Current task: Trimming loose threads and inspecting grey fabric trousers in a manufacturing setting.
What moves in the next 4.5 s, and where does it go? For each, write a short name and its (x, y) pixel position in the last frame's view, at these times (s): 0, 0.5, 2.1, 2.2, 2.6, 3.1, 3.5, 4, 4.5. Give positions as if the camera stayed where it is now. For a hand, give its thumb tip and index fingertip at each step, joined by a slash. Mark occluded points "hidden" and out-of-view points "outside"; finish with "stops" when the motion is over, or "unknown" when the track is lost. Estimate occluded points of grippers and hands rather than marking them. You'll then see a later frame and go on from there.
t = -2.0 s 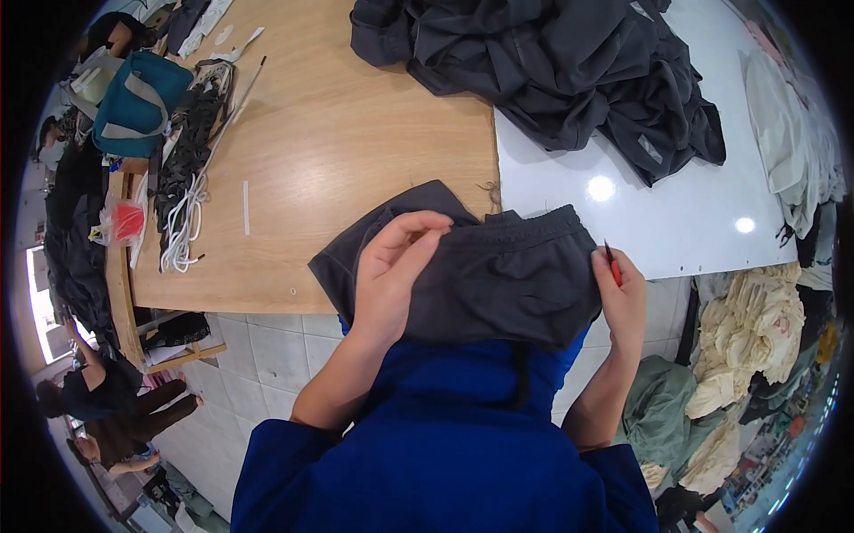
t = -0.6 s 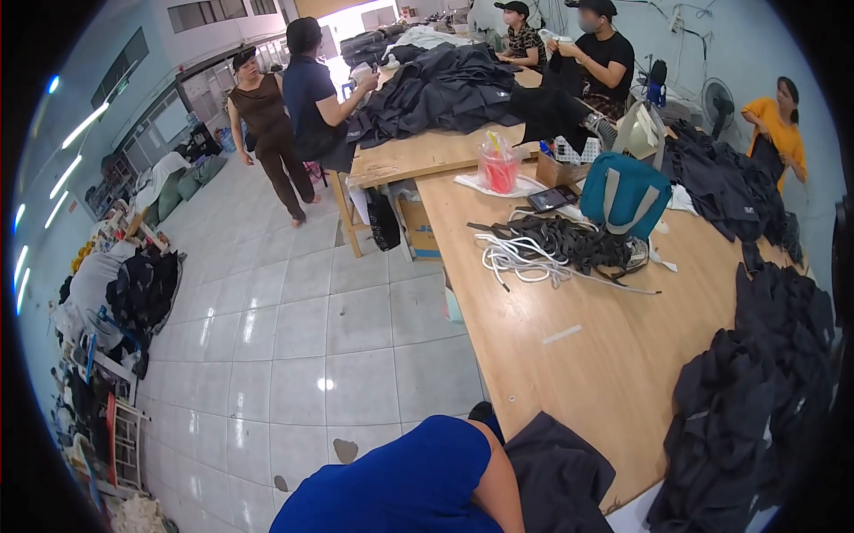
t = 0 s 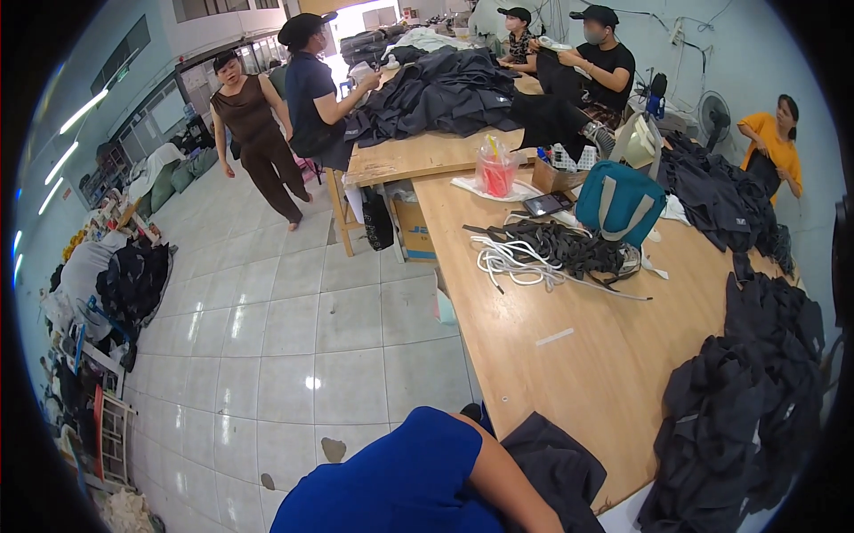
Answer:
grey trousers: (558, 469) (548, 466) (515, 483) (505, 484) (539, 523) (531, 514) (530, 515) (525, 521) (548, 496)
right hand: outside outside outside outside (596, 528)/(596, 528) (596, 509)/(597, 507) (599, 481)/(600, 479) (610, 453)/(612, 451) outside

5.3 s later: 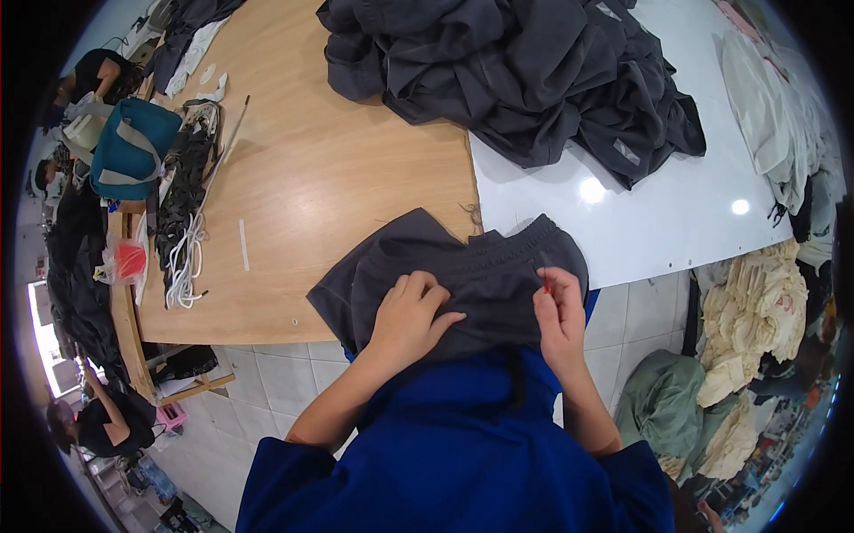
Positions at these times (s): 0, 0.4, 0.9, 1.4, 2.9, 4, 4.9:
grey trousers: (454, 282) (432, 267) (426, 254) (409, 263) (398, 272) (402, 285) (401, 243)
red thread snips: (547, 286) (591, 270) (560, 263) (547, 293) (526, 281) (557, 266) (561, 261)
left hand: (456, 309)/(441, 295) (382, 256)/(379, 259) (470, 289)/(458, 286) (497, 290)/(500, 290) (431, 288)/(459, 292) (345, 327)/(386, 264) (260, 191)/(238, 161)
right hand: (543, 294)/(544, 272) (584, 274)/(583, 255) (562, 262)/(554, 255) (535, 296)/(543, 266) (491, 283)/(494, 253) (537, 263)/(534, 261) (531, 260)/(529, 261)

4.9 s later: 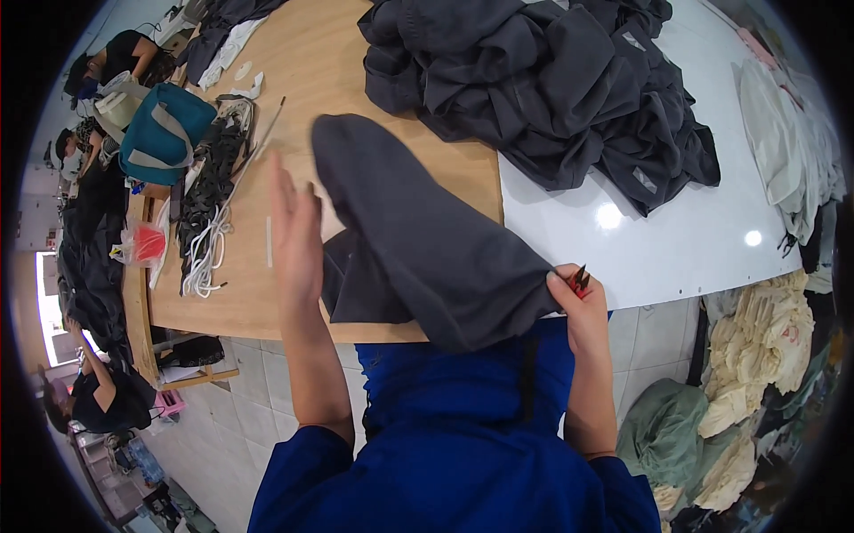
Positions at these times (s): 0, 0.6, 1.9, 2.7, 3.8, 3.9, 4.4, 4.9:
grey trousers: (427, 253) (429, 233) (427, 226) stops
red thread snips: (578, 281) (584, 281) (504, 301) (518, 310) (559, 281) (555, 287) (541, 299) (561, 285)
left hand: (297, 188)/(275, 157) (491, 299)/(485, 289) (469, 278)/(481, 265) (477, 279)/(480, 252) (427, 249)/(422, 229) (415, 251)/(411, 229) (488, 257)/(489, 250) (462, 271)/(472, 276)
right hand: (550, 278)/(547, 279) (565, 274)/(555, 267) (479, 305)/(485, 275) (506, 312)/(512, 272) (546, 286)/(562, 256) (535, 288)/(548, 262) (520, 292)/(519, 294) (540, 282)/(536, 284)

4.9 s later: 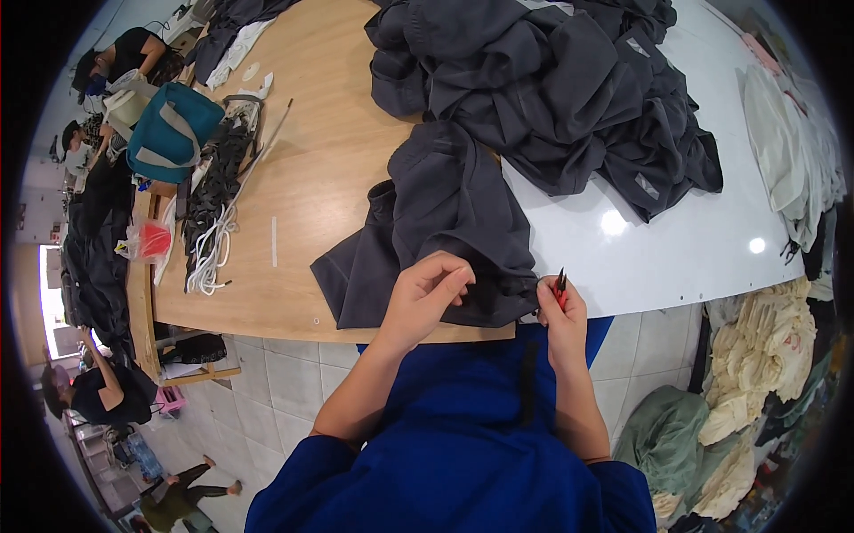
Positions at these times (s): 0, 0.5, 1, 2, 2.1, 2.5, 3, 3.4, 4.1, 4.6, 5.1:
red thread snips: (560, 289) (543, 311) (533, 304) (511, 327) (512, 328) (496, 377) (521, 308) (519, 307) (521, 306) (522, 308) (530, 311)
left hand: (462, 274)/(472, 279) (470, 267)/(481, 276) (489, 280)/(499, 288) (470, 289)/(466, 300) (467, 282)/(463, 293) (452, 269)/(455, 267) (469, 282)/(468, 268) (476, 285)/(476, 270) (477, 289)/(473, 270) (484, 299)/(475, 279) (487, 303)/(475, 288)
right hand: (539, 285)/(536, 287) (532, 305)/(544, 284) (520, 294)/(532, 279) (492, 321)/(498, 304) (496, 318)/(502, 311) (481, 380)/(481, 359) (509, 313)/(519, 288) (510, 312)/(520, 288) (514, 312)/(525, 289) (514, 315)/(530, 289) (516, 313)/(532, 287)

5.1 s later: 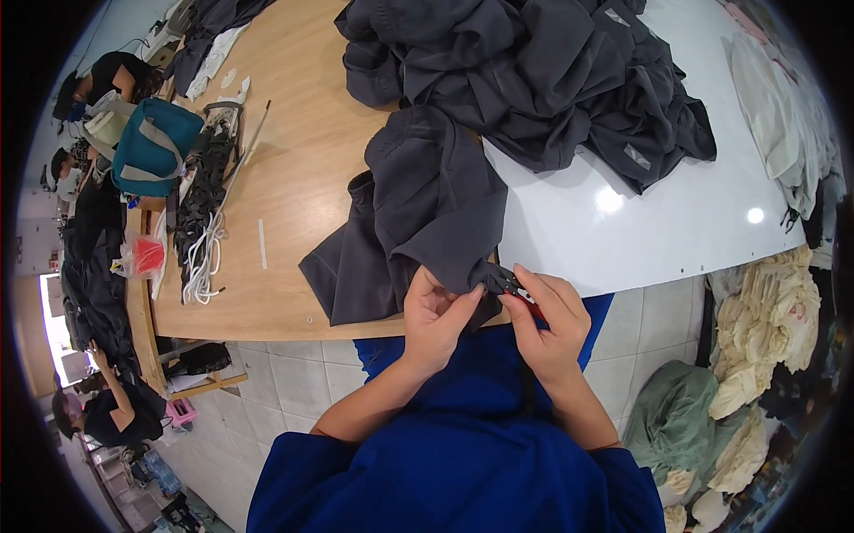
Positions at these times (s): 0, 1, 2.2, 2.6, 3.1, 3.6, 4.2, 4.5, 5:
left hand: (477, 289)/(463, 274) (476, 288)/(462, 272) (472, 280)/(454, 274) (478, 286)/(460, 278) (473, 271)/(464, 250) (473, 271)/(462, 251) (469, 272)/(475, 261) stops
right hand: (508, 297)/(522, 269) (510, 299)/(520, 276) (509, 303)/(523, 276) (507, 303)/(518, 278) (504, 305)/(517, 281) (506, 308)/(516, 284) (506, 312)/(517, 283) stops

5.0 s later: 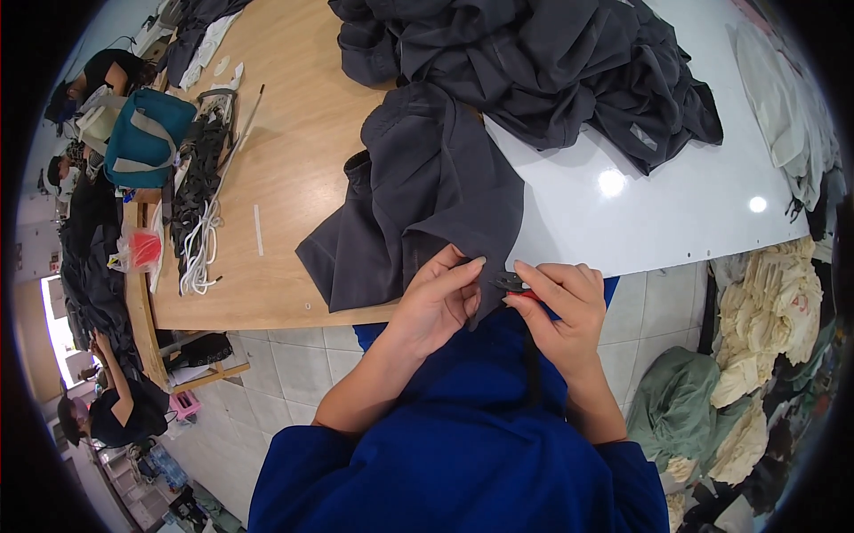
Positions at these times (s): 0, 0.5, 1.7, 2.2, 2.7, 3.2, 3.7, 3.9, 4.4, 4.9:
red thread snips: (519, 285) (517, 282) (540, 287) (524, 283) (519, 285) (519, 288) (519, 291) (519, 308) (518, 289) (515, 291)
left hand: (475, 259)/(479, 247) (473, 257)/(477, 250) (447, 246)/(464, 224) (447, 245)/(462, 228) (449, 246)/(462, 233) (450, 250)/(462, 235) (452, 251)/(464, 238) (456, 252)/(467, 241) (449, 247)/(463, 234) (445, 245)/(462, 234)
right hand: (512, 299)/(522, 267) (517, 296)/(527, 269) (521, 293)/(533, 261) (518, 298)/(528, 262) (515, 300)/(526, 268) (520, 302)/(530, 272) (515, 307)/(526, 274) (505, 326)/(519, 289) (510, 304)/(525, 267) (510, 308)/(523, 273)

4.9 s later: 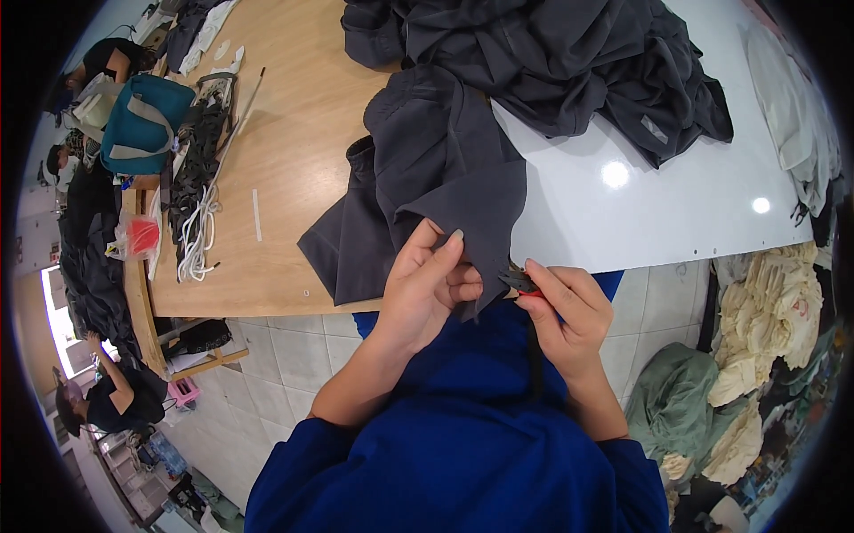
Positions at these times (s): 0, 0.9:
right hand: (516, 299)/(530, 264) (493, 299)/(522, 248)

